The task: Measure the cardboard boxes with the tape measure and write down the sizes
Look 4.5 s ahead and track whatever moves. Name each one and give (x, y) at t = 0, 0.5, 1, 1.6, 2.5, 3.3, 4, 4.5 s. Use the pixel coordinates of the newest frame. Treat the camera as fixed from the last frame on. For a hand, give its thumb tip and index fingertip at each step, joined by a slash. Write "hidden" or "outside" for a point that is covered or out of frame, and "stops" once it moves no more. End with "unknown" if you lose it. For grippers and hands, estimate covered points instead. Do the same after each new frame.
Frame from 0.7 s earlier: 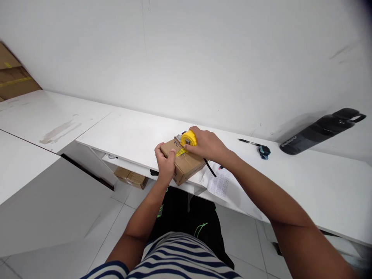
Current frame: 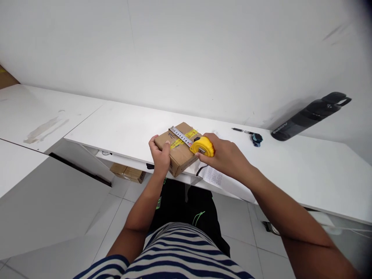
small cardboard box with yellow tape: (180, 149) (180, 148) (180, 148) (180, 148) (184, 152) (190, 157) (191, 149) (189, 149)
yellow tape measure: (202, 146) (207, 152) (208, 154) (209, 151) (195, 131) (187, 130) (227, 144) (231, 148)
left hand: (167, 142)/(158, 137) (168, 141)/(158, 136) (168, 141)/(158, 136) (167, 141)/(158, 136) (168, 140)/(170, 136) (174, 141)/(175, 129) stops
right hand: (199, 153)/(200, 140) (202, 158)/(205, 145) (203, 160)/(207, 148) (203, 158)/(208, 145) (190, 140)/(196, 121) (185, 139)/(181, 125) (222, 154)/(221, 138) (226, 158)/(225, 140)

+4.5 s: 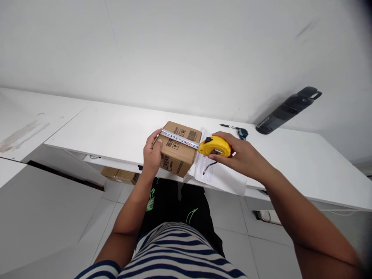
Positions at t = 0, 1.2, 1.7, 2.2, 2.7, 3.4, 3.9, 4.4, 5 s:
small cardboard box with yellow tape: (178, 149) (171, 140) stops
yellow tape measure: (215, 146) (203, 192) (194, 184) (209, 172) stops
red pen: (209, 147) (209, 147) (209, 147) (223, 138) (232, 147) stops
left hand: (160, 140)/(162, 131) (175, 182)/(170, 168) (202, 194)/(200, 174) (216, 180)/(216, 172) stops
right hand: (211, 157)/(210, 138) (197, 197)/(226, 179) (205, 175)/(199, 157) (220, 137)/(216, 138) (218, 141)/(217, 149) (219, 142)/(217, 150) stops

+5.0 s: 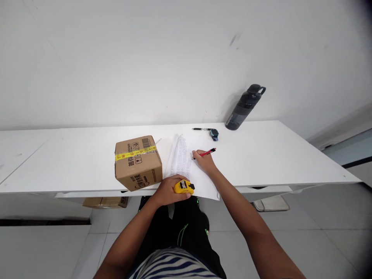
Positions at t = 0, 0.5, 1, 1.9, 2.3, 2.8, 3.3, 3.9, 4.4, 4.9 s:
small cardboard box with yellow tape: (138, 163) (138, 163) (138, 163) (141, 172) (140, 172) (146, 176) (145, 173) (147, 168) stops
yellow tape measure: (184, 187) (169, 208) (127, 220) (117, 157) (115, 156) (131, 150) (146, 155) (169, 159) (171, 159) (173, 161)
red pen: (206, 153) (175, 164) stops
left hand: (190, 196)/(190, 185) (167, 216)/(179, 193) (98, 240)/(126, 194) (122, 173)/(115, 165) (122, 174)/(109, 166) (123, 168)/(108, 164) (123, 167)/(112, 161) (123, 165)/(112, 161) stops
right hand: (193, 152)/(194, 160) (189, 157)/(197, 141) (131, 238)/(161, 199) (117, 166)/(108, 159) (118, 166)/(103, 151) (132, 160)/(123, 139) (147, 164)/(142, 145) (169, 169)/(166, 151) (171, 170)/(170, 152) (173, 171)/(171, 152)

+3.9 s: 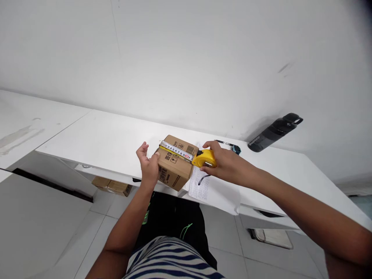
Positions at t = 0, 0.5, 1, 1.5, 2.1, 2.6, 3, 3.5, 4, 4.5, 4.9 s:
small cardboard box with yellow tape: (176, 162) (177, 163) (177, 163) (179, 162) (178, 171) (176, 171) (176, 171) (175, 168) stops
yellow tape measure: (205, 159) (207, 160) (208, 162) (209, 145) (174, 134) (170, 139) (173, 146) (200, 167) (207, 175) (208, 178) (209, 178)
left hand: (157, 154)/(148, 147) (157, 154)/(148, 147) (156, 154)/(150, 148) (163, 158)/(156, 151) (162, 148)/(162, 151) (159, 153)/(160, 155) stops
right hand: (204, 168)/(202, 151) (206, 169)/(206, 153) (207, 171)/(207, 154) (203, 154)/(209, 134) (171, 138)/(180, 115) (168, 146)/(171, 126) (171, 152)/(175, 136) (195, 175)/(200, 157) (201, 183)/(207, 164) (202, 185)/(210, 166) (202, 185)/(210, 167)

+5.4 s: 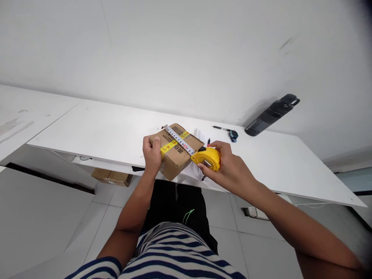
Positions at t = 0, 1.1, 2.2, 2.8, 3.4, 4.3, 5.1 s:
small cardboard box with yellow tape: (176, 151) (166, 149) (163, 157) (161, 152) (159, 150) (158, 150) (154, 140)
yellow tape measure: (207, 158) (216, 141) (143, 134) (182, 140) (192, 140) (190, 138) (193, 183)
left hand: (157, 138)/(156, 141) (139, 142)/(144, 140) (143, 150)/(131, 137) (141, 150)/(138, 138) (142, 148)/(138, 136) (142, 147)/(138, 138) (140, 146)/(131, 138)
right hand: (200, 165)/(209, 148) (211, 139)/(226, 127) (143, 144)/(139, 122) (180, 149)/(178, 131) (191, 149)/(189, 130) (189, 146)/(188, 127) (197, 181)/(191, 176)

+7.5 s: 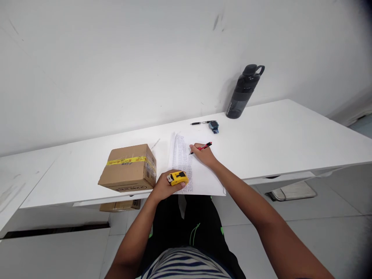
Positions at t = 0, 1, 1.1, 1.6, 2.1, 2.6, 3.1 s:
small cardboard box with yellow tape: (129, 168) (129, 168) (129, 168) (129, 168) (129, 168) (129, 168) (138, 180)
yellow tape measure: (177, 178) (177, 178) (177, 178) (177, 178) (178, 197) (113, 181) (109, 166)
red pen: (202, 147) (204, 147) (204, 147) (204, 146) (177, 154) stops
left hand: (186, 184)/(184, 174) (186, 184)/(184, 174) (186, 184)/(185, 174) (185, 185)/(184, 174) (188, 207)/(183, 182) (105, 206)/(93, 185) (108, 184)/(103, 173)
right hand: (191, 146)/(196, 154) (192, 146)/(198, 153) (193, 146)/(199, 153) (194, 145)/(197, 152) (182, 156)/(176, 151) (106, 196)/(114, 174) (109, 177)/(106, 161)

